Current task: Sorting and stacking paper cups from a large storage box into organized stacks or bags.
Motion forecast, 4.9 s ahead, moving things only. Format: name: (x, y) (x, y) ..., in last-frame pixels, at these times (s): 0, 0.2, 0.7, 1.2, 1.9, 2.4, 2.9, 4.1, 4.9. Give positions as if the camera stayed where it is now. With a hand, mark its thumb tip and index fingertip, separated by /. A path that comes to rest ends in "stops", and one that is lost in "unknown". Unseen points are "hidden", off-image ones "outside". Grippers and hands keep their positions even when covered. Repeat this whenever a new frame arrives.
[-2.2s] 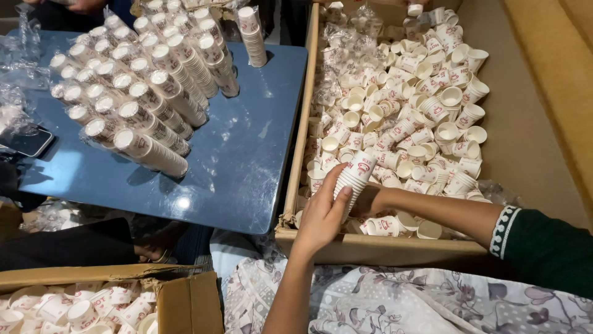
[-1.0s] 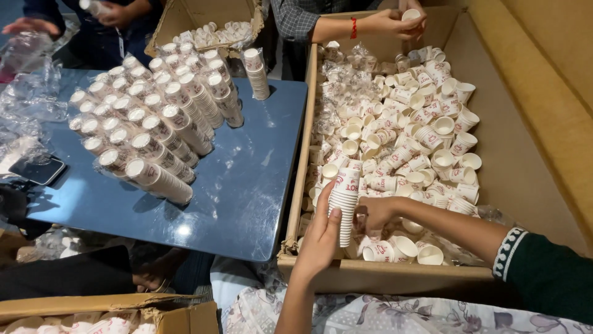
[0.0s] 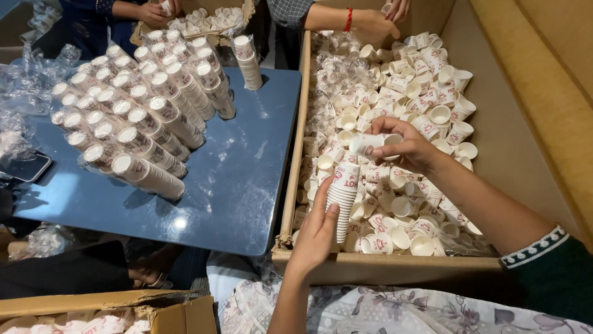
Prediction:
white paper cup: (368, 146) (360, 144) (345, 171) hidden hidden hidden hidden hidden hidden
left hand: (336, 202)/(333, 177) (338, 203)/(335, 178) (332, 201)/(327, 179) (342, 209)/(341, 181) (334, 204)/(327, 176) (339, 205)/(334, 179) (341, 206)/(335, 179) (332, 201)/(322, 169) (333, 202)/(318, 171)
right hand: (379, 153)/(375, 135) (372, 152)/(381, 145) (353, 172)/(351, 166) (355, 165)/(344, 155) (358, 142)/(347, 130) (365, 210)/(359, 197) (372, 148)/(368, 128) (364, 185)/(367, 178) (367, 169)/(359, 166)

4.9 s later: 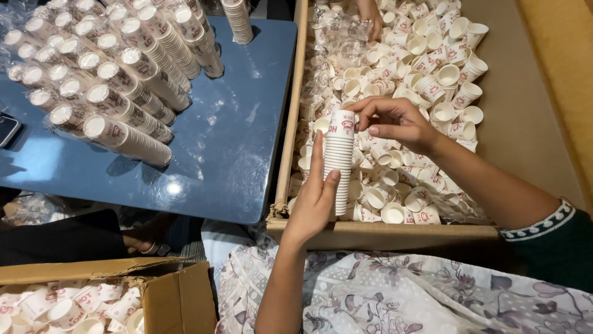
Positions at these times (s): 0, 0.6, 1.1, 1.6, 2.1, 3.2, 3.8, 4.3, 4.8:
tall stack of paper cups: (338, 161) (337, 160) (340, 161) (340, 160) (338, 159) (337, 165) (271, 144) (215, 151) (224, 156)
left hand: (335, 169)/(319, 134) (333, 169)/(323, 136) (337, 170)/(329, 136) (339, 172)/(326, 135) (338, 171)/(324, 135) (342, 178)/(319, 134) (296, 178)/(252, 155) (240, 165)/(186, 153) (251, 165)/(200, 154)
right hand: (372, 133)/(364, 129) (356, 181)/(346, 170) (369, 112)/(375, 94) (380, 89)/(374, 92) (369, 156)/(362, 142) (351, 135)/(346, 121) (385, 88)/(385, 58) (342, 123)/(332, 110) (321, 97)/(316, 90)

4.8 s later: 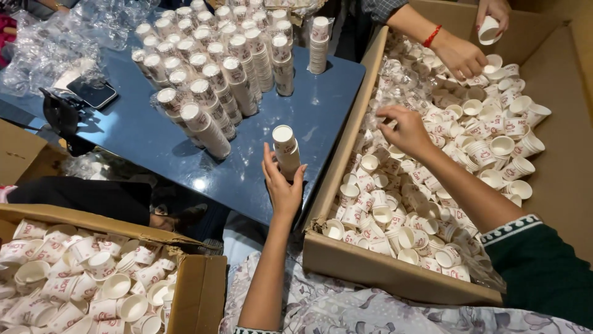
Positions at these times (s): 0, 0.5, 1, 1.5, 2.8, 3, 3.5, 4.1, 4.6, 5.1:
tall stack of paper cups: (287, 151) (282, 139) (282, 139) (282, 139) (279, 152) (274, 160) (271, 175) (456, 236) (448, 263) (451, 250)
clear plastic sleeve: (382, 116) (364, 103) (337, 119) (350, 139) (277, 143) (272, 154) (270, 168) (458, 234) (444, 253) (448, 240)
left hand: (304, 166)/(264, 145) (309, 164)/(295, 141) (279, 155)/(278, 152) (292, 157)/(294, 153) (271, 165)/(266, 167) (276, 169)/(265, 169) (265, 171)/(268, 168) (427, 160)/(412, 162) (432, 179)/(413, 172) (423, 161)/(407, 161)
right hand: (379, 124)/(376, 117) (412, 68)/(415, 61) (392, 83)/(387, 76) (317, 144)/(301, 156) (292, 149)/(294, 155) (286, 148)/(287, 154) (293, 153)/(292, 160) (465, 154)/(438, 163) (447, 167)/(429, 181) (457, 158)/(443, 180)

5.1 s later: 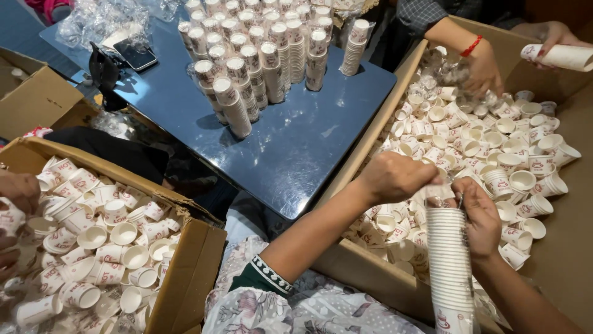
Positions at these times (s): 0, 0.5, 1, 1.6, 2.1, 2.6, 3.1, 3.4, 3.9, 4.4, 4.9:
tall stack of paper cups: (450, 269) (445, 246) (451, 233) (434, 249) (431, 230) (431, 235) (425, 238) (426, 243) (434, 246) (433, 222) (415, 208)
clear plastic sleeve: (449, 262) (447, 239) (453, 224) (434, 243) (429, 226) (430, 231) (424, 235) (426, 240) (434, 245) (434, 221) (414, 208)
left hand: (440, 179)/(424, 176) (453, 181)/(451, 185) (462, 181)/(462, 183) (460, 192)/(468, 215) (428, 159)/(436, 190) (433, 160)/(431, 193) (438, 167)/(438, 198) (448, 178)/(438, 193) (453, 196)/(440, 200) (426, 155)/(428, 177) (425, 157)/(428, 178)
right hand: (475, 183)/(456, 202) (518, 185)/(491, 186) (520, 185)/(494, 190) (515, 174)/(483, 199) (515, 172)/(500, 184) (450, 183)/(456, 173) (450, 183)/(447, 173) (457, 184)/(460, 175) (456, 187)/(448, 175) (450, 184)/(430, 184) (459, 178)/(429, 179)

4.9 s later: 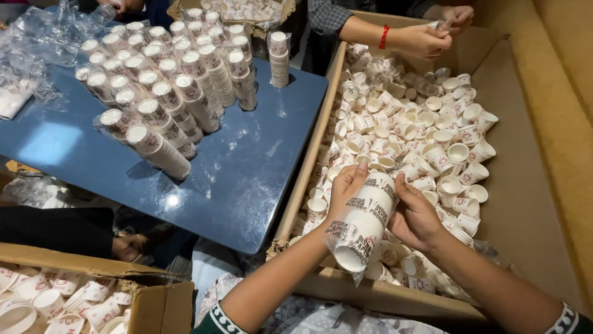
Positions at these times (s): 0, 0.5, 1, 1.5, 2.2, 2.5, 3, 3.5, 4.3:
tall stack of paper cups: (365, 221) (415, 172) (319, 141) (214, 146) (210, 135) stops
clear plastic sleeve: (363, 223) (415, 172) (316, 139) (214, 146) (210, 135) stops
short stack of paper cups: hidden hidden hidden hidden hidden hidden (373, 192) (356, 203) (332, 200)
left hand: (365, 162)/(373, 181) (394, 196)/(383, 150) (345, 157)/(321, 136) (237, 155)/(206, 153) (344, 198)/(327, 165) (354, 234)/(349, 210) (355, 226)/(345, 193) (349, 211)/(341, 185) (331, 203)/(327, 186)
right hand: (401, 174)/(375, 181) (400, 180)/(391, 180) (405, 172)/(386, 176) (398, 175)/(384, 175) (357, 245)/(349, 232) (370, 250)/(361, 236) (366, 204)/(378, 188) (359, 215)/(351, 198) (376, 258)/(369, 242)

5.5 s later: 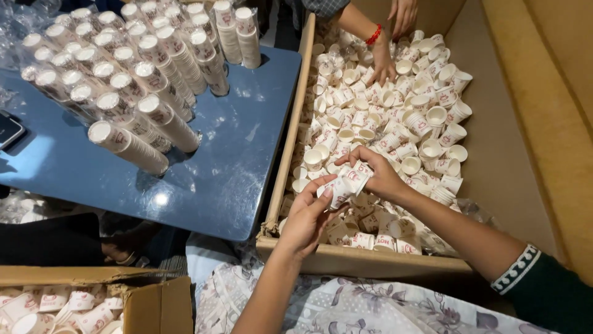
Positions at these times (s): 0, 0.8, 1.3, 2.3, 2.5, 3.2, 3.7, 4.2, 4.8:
short stack of paper cups: (335, 192) (318, 178) (342, 211) (350, 204) (345, 200) (322, 185) (326, 191) (331, 193) (324, 188)
left hand: (329, 191)/(335, 178) (320, 184)/(308, 160) (358, 220)/(349, 190) (356, 213)/(342, 196) (351, 207)/(339, 193) (330, 192)/(317, 178) (332, 197)/(319, 182) (336, 201)/(324, 186) (326, 190)/(321, 182)
right hand: (345, 181)/(346, 169) (350, 194)/(337, 170) (348, 201)/(334, 159) (364, 183)/(365, 176) (357, 183)/(364, 177) (361, 169)/(357, 160) (342, 194)/(339, 188) (352, 166)/(340, 162) (336, 183)/(326, 166)

